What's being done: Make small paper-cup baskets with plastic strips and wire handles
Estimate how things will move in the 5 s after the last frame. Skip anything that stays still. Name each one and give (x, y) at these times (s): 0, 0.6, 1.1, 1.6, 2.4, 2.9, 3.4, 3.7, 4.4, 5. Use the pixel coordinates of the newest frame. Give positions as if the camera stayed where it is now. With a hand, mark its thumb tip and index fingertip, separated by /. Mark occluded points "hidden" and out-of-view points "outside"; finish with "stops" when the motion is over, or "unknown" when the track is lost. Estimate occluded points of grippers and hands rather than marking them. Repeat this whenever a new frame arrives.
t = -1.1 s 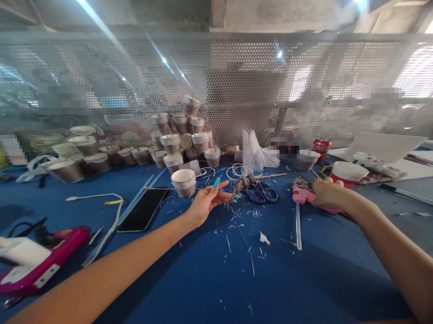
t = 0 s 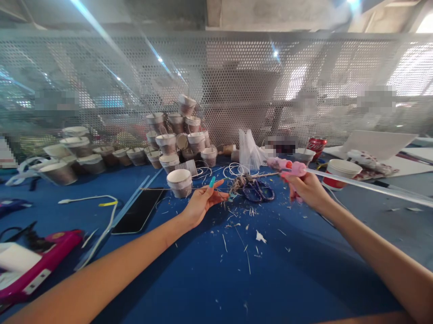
pink hot glue gun: (291, 170) (262, 200) (261, 201) (254, 201) (254, 201) (256, 201) (259, 201) (260, 200) (284, 184) (283, 190)
left hand: (216, 185)/(223, 183) (218, 186)/(226, 188) (219, 186)/(226, 193) (220, 188)/(228, 197) (220, 188)/(228, 194) (220, 188)/(228, 192) (220, 187)/(228, 188) (220, 187)/(227, 193) (218, 186)/(226, 191) (219, 186)/(227, 195)
right hand: (284, 176)/(285, 183) (259, 212)/(259, 215) (258, 212)/(259, 216) (252, 211)/(257, 217) (252, 211)/(254, 216) (254, 210)/(258, 216) (257, 210)/(262, 215) (258, 210)/(264, 215) (285, 191)/(292, 183) (269, 189)/(265, 179)

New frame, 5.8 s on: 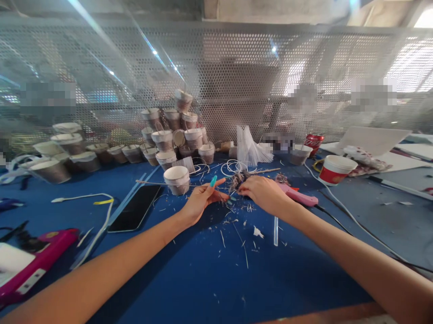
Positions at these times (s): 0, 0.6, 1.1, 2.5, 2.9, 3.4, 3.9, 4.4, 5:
left hand: (217, 183)/(225, 181) (218, 184)/(226, 184) (218, 184)/(227, 183) (219, 183)/(227, 184) (218, 184)/(226, 183) (217, 184)/(226, 191) (217, 185)/(225, 184) stops
right hand: (243, 190)/(241, 194) (245, 193)/(245, 196) stops

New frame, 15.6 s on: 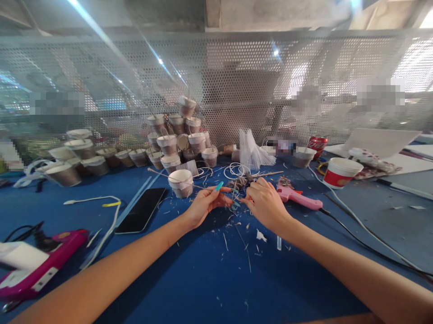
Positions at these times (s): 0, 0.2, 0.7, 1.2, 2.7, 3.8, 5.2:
thin twine-wrapped wire: (194, 184) (194, 184) (194, 185) (195, 182) (206, 171) (208, 167) (216, 171)
left hand: (221, 189)/(230, 191) (221, 189)/(230, 192) (221, 189)/(230, 191) (220, 188)/(229, 189) (225, 193)/(221, 182) (229, 199)/(212, 176) (226, 195)/(217, 175)

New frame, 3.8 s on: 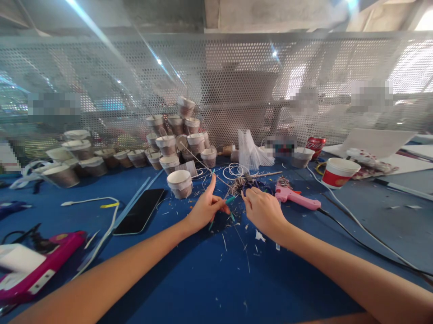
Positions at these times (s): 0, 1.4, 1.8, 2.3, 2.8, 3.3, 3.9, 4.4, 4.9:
thin twine-wrapped wire: (207, 167) (215, 171) (211, 186) (225, 167) (222, 166) (219, 173) (227, 162) (225, 162) (211, 171)
left hand: (228, 199)/(211, 176) (225, 195)/(216, 176) (225, 198)/(217, 175) (214, 189)/(208, 184) (223, 192)/(214, 175) (227, 197)/(224, 179) (221, 190)/(220, 196) (217, 189)/(216, 192) (224, 193)/(222, 182)
right hand: (250, 197)/(248, 202) (239, 199)/(248, 208) (238, 205)/(246, 211) (242, 191)/(251, 199) (241, 190)/(243, 200) (238, 194)/(240, 202) (246, 188)/(248, 194) (243, 188)/(244, 198) (235, 201)/(240, 209)

